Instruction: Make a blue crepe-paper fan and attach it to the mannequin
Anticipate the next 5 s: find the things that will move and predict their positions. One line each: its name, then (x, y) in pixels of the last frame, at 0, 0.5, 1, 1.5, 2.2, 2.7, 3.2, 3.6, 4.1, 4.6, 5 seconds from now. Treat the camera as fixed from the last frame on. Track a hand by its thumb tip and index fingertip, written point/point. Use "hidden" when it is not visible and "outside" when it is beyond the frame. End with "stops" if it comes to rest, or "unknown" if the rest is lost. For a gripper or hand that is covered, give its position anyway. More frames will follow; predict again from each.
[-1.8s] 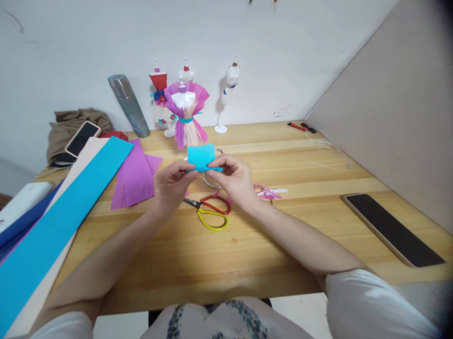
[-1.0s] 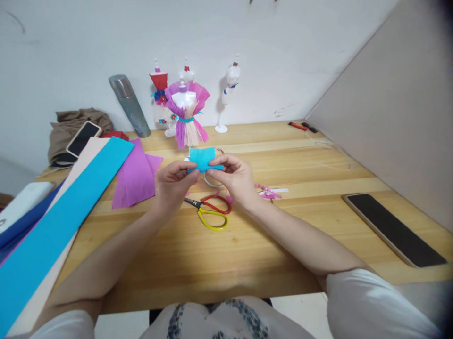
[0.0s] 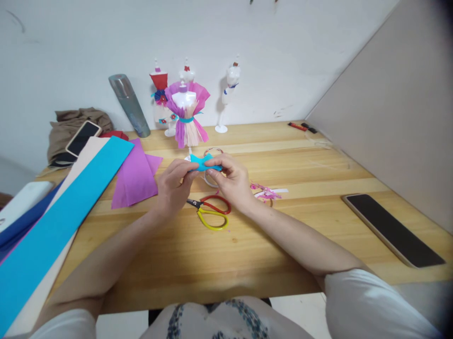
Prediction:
left hand: (196, 170)/(200, 169) (197, 170)/(195, 168) (203, 171)/(193, 169) (199, 171)/(199, 166) (195, 170)/(200, 166) (194, 169)/(198, 168) (194, 171)/(196, 170) (197, 172)/(196, 171) (201, 172)/(194, 171) (197, 172)/(195, 167) (204, 177)/(196, 165)

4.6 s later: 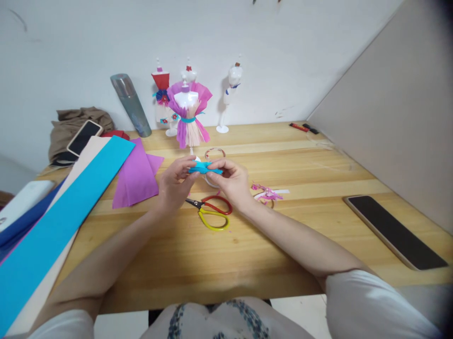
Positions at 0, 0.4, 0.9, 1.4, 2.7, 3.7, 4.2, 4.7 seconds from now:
left hand: (199, 173)/(197, 167) (206, 177)/(198, 165) (209, 179)/(196, 170) (211, 176)/(199, 173) (210, 178)/(202, 173) (203, 175)/(199, 170) stops

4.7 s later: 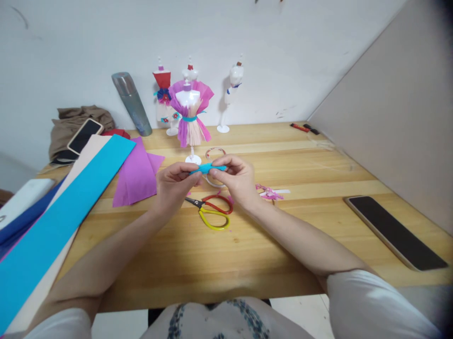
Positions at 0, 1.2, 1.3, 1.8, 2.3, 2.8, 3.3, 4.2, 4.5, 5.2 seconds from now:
left hand: (206, 173)/(198, 170) (196, 170)/(199, 172) (195, 170)/(199, 172) (207, 178)/(207, 165) (202, 174)/(205, 174) (207, 178)/(204, 176) (202, 177)/(203, 181) (201, 178)/(203, 182) (202, 179)/(203, 184) (200, 178)/(198, 186)
right hand: (207, 171)/(214, 168) (209, 170)/(208, 171) (209, 171)/(209, 172) (208, 175)/(208, 177) (206, 174)/(206, 176) (209, 173)/(209, 173) (208, 174)/(209, 175) (201, 183)/(201, 170) (201, 183)/(204, 177) (203, 181)/(202, 176)

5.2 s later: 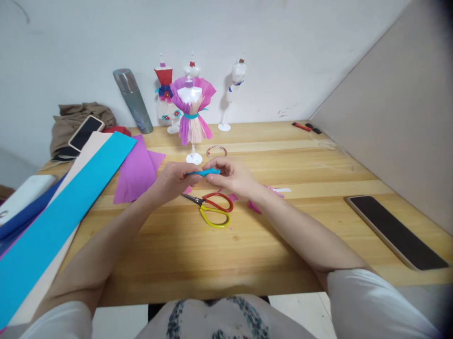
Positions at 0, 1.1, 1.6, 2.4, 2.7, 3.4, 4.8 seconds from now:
small blue crepe-paper piece: (205, 172) (198, 165) (190, 153) (194, 159) (205, 168) (208, 182) (190, 158)
scissors with red and yellow handles: (209, 205) (209, 205) (205, 207) (224, 160) (227, 160) (220, 165) (210, 178)
left hand: (201, 176)/(199, 183) (197, 169)/(196, 174) (185, 158)/(185, 154) (193, 162)/(193, 167) (199, 172)/(205, 168) unknown
right hand: (203, 178)/(203, 173) (209, 170)/(213, 173) (212, 207)/(189, 196) (207, 171)/(215, 155) (205, 174)/(214, 155) (204, 173)/(209, 159) (198, 179)/(200, 183)

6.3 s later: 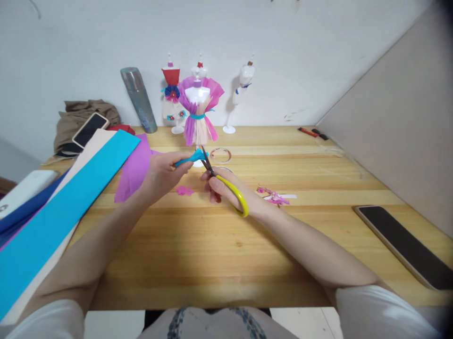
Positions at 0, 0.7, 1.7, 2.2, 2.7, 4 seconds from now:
small blue crepe-paper piece: (193, 158) (204, 169) (207, 175) (209, 179) (199, 170) (198, 168)
scissors with red and yellow handles: hidden (233, 164) (230, 167) (227, 177) (232, 174) (215, 180)
left hand: (193, 162)/(194, 163) (207, 172)/(204, 174) (208, 180)/(210, 162) (209, 185)/(215, 163) (201, 171)/(202, 164) (201, 171)/(199, 169)

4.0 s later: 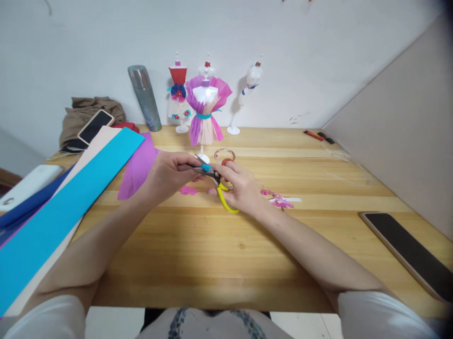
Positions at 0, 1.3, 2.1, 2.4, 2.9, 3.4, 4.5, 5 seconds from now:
small blue crepe-paper piece: (204, 168) (209, 167) (190, 157) (185, 154) (219, 193) (222, 192) (212, 178) (204, 161)
scissors with red and yellow handles: (219, 180) (222, 182) (231, 199) (224, 188) (238, 174) (239, 176) (243, 178) (230, 175)
left hand: (207, 171)/(205, 168) (207, 171)/(204, 170) (180, 149)/(194, 162) (176, 150)/(190, 164) (223, 227)/(228, 220) (226, 229)/(213, 221) (219, 181)/(222, 187) (205, 163)/(207, 172)
right hand: (206, 189)/(204, 166) (210, 185)/(208, 169) (218, 205)/(217, 204) (218, 203)/(214, 192) (225, 194)/(218, 176) (220, 197)/(220, 179) (214, 181)/(218, 174) (214, 185)/(211, 168)

